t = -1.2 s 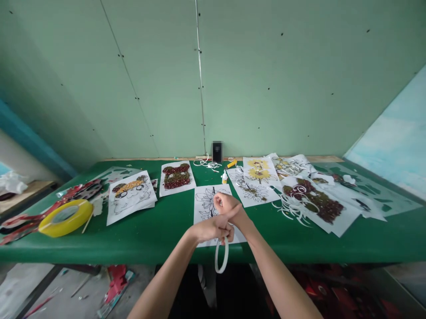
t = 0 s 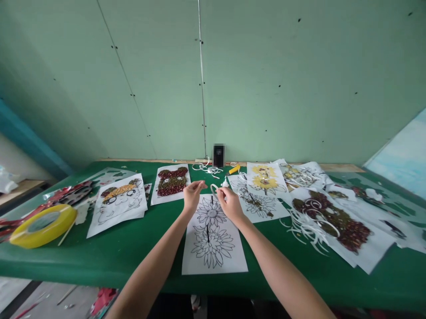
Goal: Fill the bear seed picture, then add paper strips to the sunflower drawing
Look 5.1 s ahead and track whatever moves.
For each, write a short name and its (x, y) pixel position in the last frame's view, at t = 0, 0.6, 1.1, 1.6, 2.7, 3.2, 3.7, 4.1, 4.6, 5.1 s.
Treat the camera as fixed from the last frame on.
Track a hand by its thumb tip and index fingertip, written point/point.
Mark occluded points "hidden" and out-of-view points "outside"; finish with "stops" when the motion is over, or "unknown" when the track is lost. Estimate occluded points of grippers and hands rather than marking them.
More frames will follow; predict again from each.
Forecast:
black-and-white sunflower drawing sheet: (213, 233) (213, 233) (213, 233) (213, 233) (213, 233) (213, 233) (213, 233) (213, 233) (218, 235) (219, 243)
thin white tape roll: (215, 190) (214, 192) (213, 194) (212, 194) (213, 192) (212, 193) (208, 187) (207, 186) (199, 184) (198, 184)
left hand: (204, 181)/(205, 183) (200, 179)/(201, 191) (202, 180)/(194, 188) (201, 180)/(192, 189) (197, 179)/(193, 177) (204, 184)/(207, 180) (208, 181)/(209, 193) (204, 179)/(206, 191) (197, 176)/(200, 187) (197, 176)/(199, 187)
right hand: (218, 191)/(216, 195) (217, 192)/(216, 197) (216, 193)/(215, 200) (216, 193)/(214, 197) (219, 191)/(215, 193) (219, 190)/(215, 192) (222, 188)/(218, 185) (219, 190)/(215, 184) (210, 203)/(206, 197) (212, 208)/(216, 205)

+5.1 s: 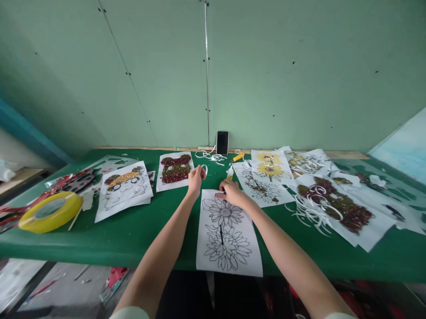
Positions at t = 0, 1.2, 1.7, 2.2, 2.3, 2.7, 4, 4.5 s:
black-and-white sunflower drawing sheet: (226, 227) (212, 229) (214, 227) (213, 228) (213, 228) (213, 228) (216, 216) (215, 209)
right hand: (216, 194)/(220, 192) (239, 262)/(230, 250) (198, 256)/(203, 228) (246, 250)/(259, 228) (249, 249)/(262, 228) (253, 249)/(256, 227) (216, 235)/(220, 216) (215, 226)/(219, 209)

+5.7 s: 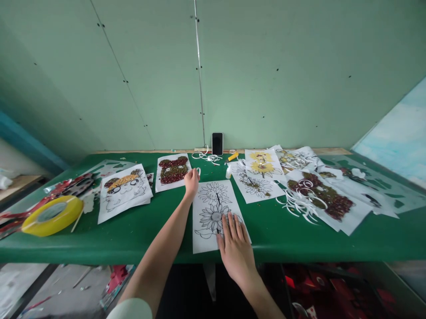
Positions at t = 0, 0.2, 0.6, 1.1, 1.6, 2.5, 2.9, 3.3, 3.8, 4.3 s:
black-and-white sunflower drawing sheet: (218, 214) (221, 215) (221, 210) (222, 204) (223, 214) stops
thin white tape roll: (197, 172) (197, 172) (197, 172) (197, 172) (197, 171) (212, 178) stops
left hand: (196, 167)/(197, 179) (196, 167)/(197, 179) (195, 168)/(197, 179) (195, 168)/(197, 179) (195, 167)/(197, 178) (216, 177)/(214, 185) (217, 180)/(217, 186) unknown
right hand: (217, 235)/(223, 214) (218, 239)/(227, 218) (219, 232)/(227, 212) (218, 223)/(227, 206) (223, 230)/(230, 215) (225, 175)/(230, 171) (225, 176)/(228, 172) (222, 173)/(224, 168) (224, 173)/(225, 171) (228, 173)/(227, 170)

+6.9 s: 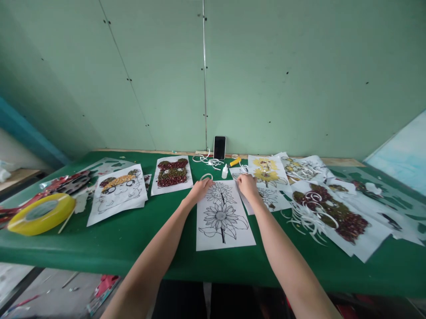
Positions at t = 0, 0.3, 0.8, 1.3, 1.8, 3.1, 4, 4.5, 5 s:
left hand: (211, 180)/(210, 187) (211, 181)/(210, 187) (212, 181)/(215, 187) (212, 181)/(213, 190) (214, 181)/(215, 187) (212, 183)/(217, 181) (215, 185)/(222, 182) (212, 182)/(219, 179) (214, 181)/(218, 177)
right hand: (241, 180)/(238, 184) (243, 180)/(240, 183) (221, 182)/(218, 175) (218, 181)/(217, 177) (216, 184)/(215, 181) (222, 180)/(218, 176) (218, 182)/(216, 172) (217, 183)/(212, 182) (220, 180)/(218, 176)

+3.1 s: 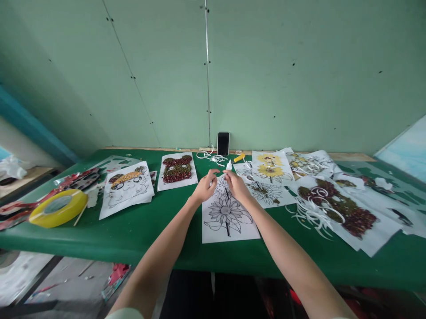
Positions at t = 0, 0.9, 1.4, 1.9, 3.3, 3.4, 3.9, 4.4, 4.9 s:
right hand: (226, 175)/(222, 172) (222, 178)/(220, 168) (221, 179)/(217, 177) (224, 176)/(222, 171) (230, 175)/(225, 161) (228, 176)/(222, 162) (222, 178)/(219, 177) (222, 178)/(218, 177) (231, 174)/(231, 165)

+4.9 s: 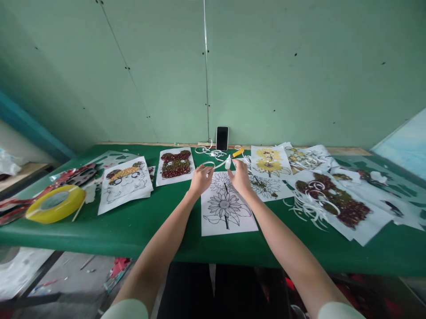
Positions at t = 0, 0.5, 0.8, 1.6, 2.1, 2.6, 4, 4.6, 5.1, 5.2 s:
thin white tape roll: (208, 167) (208, 167) (208, 167) (210, 173) (210, 174) (209, 174) (200, 174) (209, 170) (209, 173) (209, 174)
left hand: (213, 170)/(214, 169) (213, 169)/(215, 169) (212, 168)/(214, 168) (213, 173)/(214, 175) (217, 177)/(219, 178) (217, 175)/(218, 174) (207, 175)/(204, 176) (213, 170)/(213, 174) (216, 172)/(215, 174) (216, 172)/(215, 173)
right hand: (229, 169)/(229, 160) (223, 171)/(221, 165) (224, 169)/(221, 163) (222, 169)/(219, 161) (219, 174)/(219, 177) (223, 171)/(225, 175) (230, 173)/(229, 174) (219, 171)/(217, 168) stops

